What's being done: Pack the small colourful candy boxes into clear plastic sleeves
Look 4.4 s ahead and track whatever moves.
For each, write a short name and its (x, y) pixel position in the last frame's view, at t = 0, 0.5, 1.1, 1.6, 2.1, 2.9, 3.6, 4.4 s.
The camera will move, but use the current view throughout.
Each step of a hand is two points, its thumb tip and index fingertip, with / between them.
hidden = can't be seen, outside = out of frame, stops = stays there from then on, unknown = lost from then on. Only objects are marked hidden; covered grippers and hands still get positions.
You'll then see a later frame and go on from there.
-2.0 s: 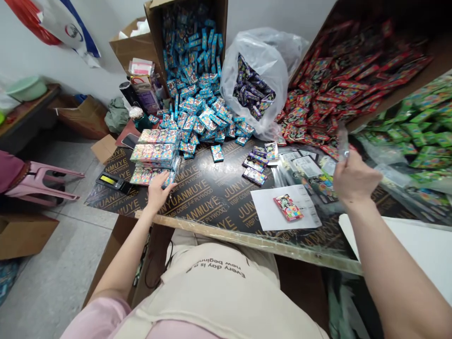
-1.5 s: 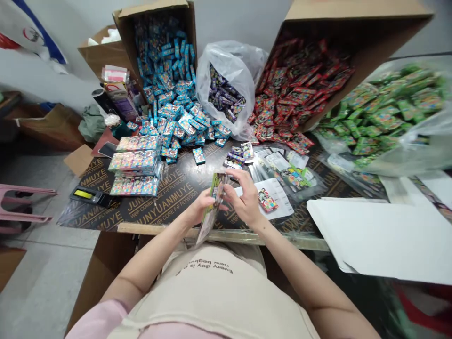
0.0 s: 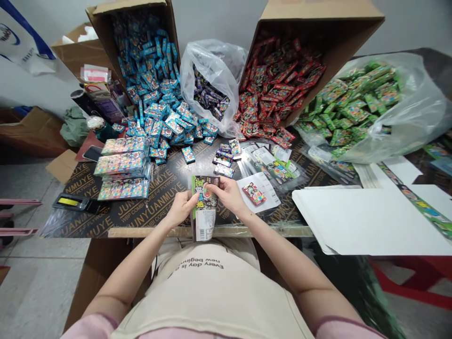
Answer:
clear sleeve with green printed header: (204, 207) (207, 188) (211, 202) (210, 207) (206, 205) (205, 211) (184, 190) (175, 203)
blue candy box: (189, 154) (189, 154) (189, 154) (189, 154) (189, 154) (189, 154) (189, 154) (191, 190)
left hand: (198, 193)/(198, 202) (203, 200)/(204, 195) (202, 183)/(206, 182) (200, 186)/(203, 186) (196, 192)/(198, 190) (200, 201)/(201, 203) (161, 186)/(159, 185) (192, 192)/(190, 188)
right hand: (205, 186)/(208, 187) (210, 198)/(207, 189) (220, 175)/(219, 175) (219, 185)/(220, 177) (215, 188)/(212, 185) (214, 199)/(212, 197) (201, 181)/(201, 172) (196, 199)/(189, 175)

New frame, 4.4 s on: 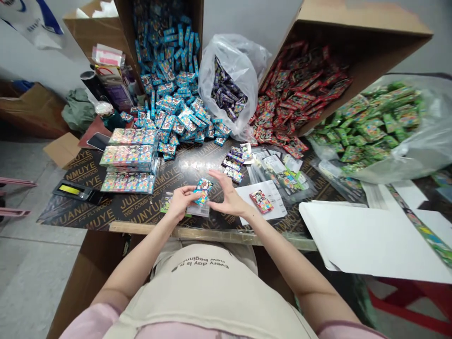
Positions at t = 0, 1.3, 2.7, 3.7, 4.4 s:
clear sleeve with green printed header: (185, 204) (193, 199) (194, 198) (193, 198) (198, 199)
purple candy box: (234, 175) (234, 176) (216, 197) hidden hidden
red candy box: hidden hidden hidden (306, 145) (241, 203)
left hand: (205, 195)/(201, 190) (204, 211)/(204, 180) (203, 209)/(202, 177) (205, 204)/(206, 186) (239, 198)/(234, 200)
right hand: (208, 202)/(204, 177) (229, 186)/(236, 171) (216, 209)/(224, 181) (296, 152)/(299, 146) (243, 192)/(233, 181)

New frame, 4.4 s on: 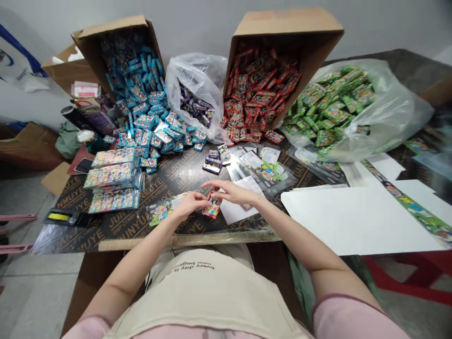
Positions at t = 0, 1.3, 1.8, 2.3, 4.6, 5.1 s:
clear sleeve with green printed header: (173, 207) (181, 207) (186, 212) (187, 212) (177, 216) (173, 219)
green candy box: hidden hidden hidden hidden (291, 153) (211, 203)
left hand: (210, 200)/(208, 202) (187, 213)/(185, 188) (190, 214)/(198, 205) (193, 213)/(198, 204) (196, 216)/(200, 204) (212, 209)/(210, 202)
right hand: (212, 193)/(203, 184) (228, 183)/(230, 170) (327, 150)/(330, 145) (321, 153)/(333, 145) (295, 155)/(297, 149) (215, 202)/(209, 196)

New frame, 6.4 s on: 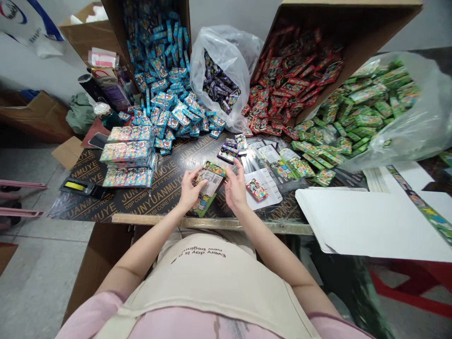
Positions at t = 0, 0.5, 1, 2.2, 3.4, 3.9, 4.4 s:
clear sleeve with green printed header: (206, 187) (215, 195) (215, 196) (217, 199) (204, 187) stops
white sticker sheet: (259, 190) (259, 190) (259, 190) (259, 190) (271, 191) (269, 195) (263, 199)
left hand: (207, 180)/(200, 167) (204, 173)/(204, 176) (211, 178)/(212, 177) (218, 184)/(223, 182) (274, 185)/(270, 174) (264, 177)/(256, 183) (265, 180)/(255, 188)
right hand: (227, 167)/(234, 158) (229, 169)/(236, 158) (228, 175)/(228, 174) (229, 183)/(224, 184) (284, 185)/(278, 183) (279, 180)/(274, 171) (263, 183)/(258, 168)

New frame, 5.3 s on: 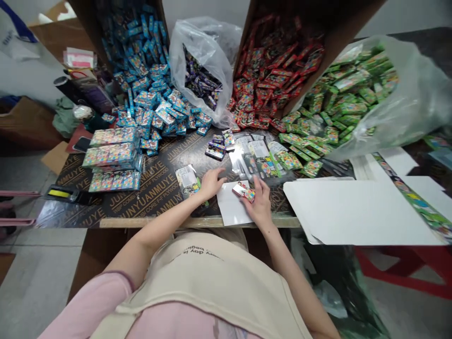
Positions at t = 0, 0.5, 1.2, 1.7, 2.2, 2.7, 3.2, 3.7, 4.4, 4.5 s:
clear sleeve with green printed header: (191, 185) (196, 189) (201, 195) (201, 196) (200, 197) (179, 165) (192, 195) (189, 197) stops
left hand: (224, 179)/(225, 171) (187, 167)/(189, 164) (196, 177)/(196, 179) (197, 178)/(197, 180) (201, 177)/(197, 182) (156, 159)/(155, 159) (187, 178)/(186, 165) (192, 180)/(191, 179) (190, 182)/(196, 182) (190, 181)/(192, 182)
right hand: (242, 196)/(255, 176) (216, 167)/(228, 145) (202, 168)/(218, 138) (194, 170)/(202, 141) (195, 171)/(204, 145) (223, 164)/(232, 156) (195, 182)/(202, 151) (197, 176)/(203, 161) (210, 166)/(212, 165) (196, 171)/(200, 174)

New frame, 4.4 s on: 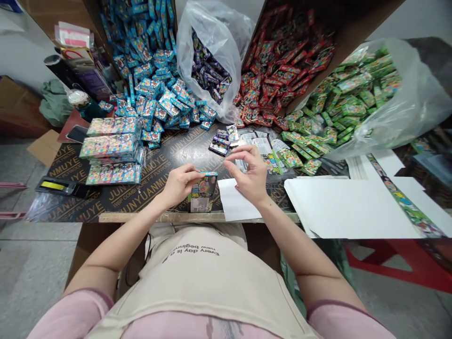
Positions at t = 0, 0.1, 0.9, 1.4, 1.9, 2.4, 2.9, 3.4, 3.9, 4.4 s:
clear sleeve with green printed header: (203, 192) (201, 192) (199, 195) (190, 183) (111, 175) stops
clear sleeve with green printed header: hidden hidden hidden (265, 160) (269, 154) (270, 137) (181, 193) (187, 192) (186, 195) (185, 192)
left hand: (200, 177)/(206, 178) (199, 176)/(201, 177) (202, 177)/(197, 178) (190, 186)/(188, 183) (134, 181)/(136, 171) (136, 176)/(130, 167) (180, 167)/(197, 178) (197, 186)/(205, 179) (197, 191)/(201, 186) (192, 189)/(201, 179)
right hand: (224, 161)/(226, 161) (209, 166)/(213, 170) (200, 173)/(202, 176) (215, 152)/(211, 152) (247, 156)/(262, 146) (273, 147)/(271, 152) (204, 198)/(188, 194) (195, 180)/(203, 177) (199, 186)/(197, 163) (200, 168)/(206, 158)

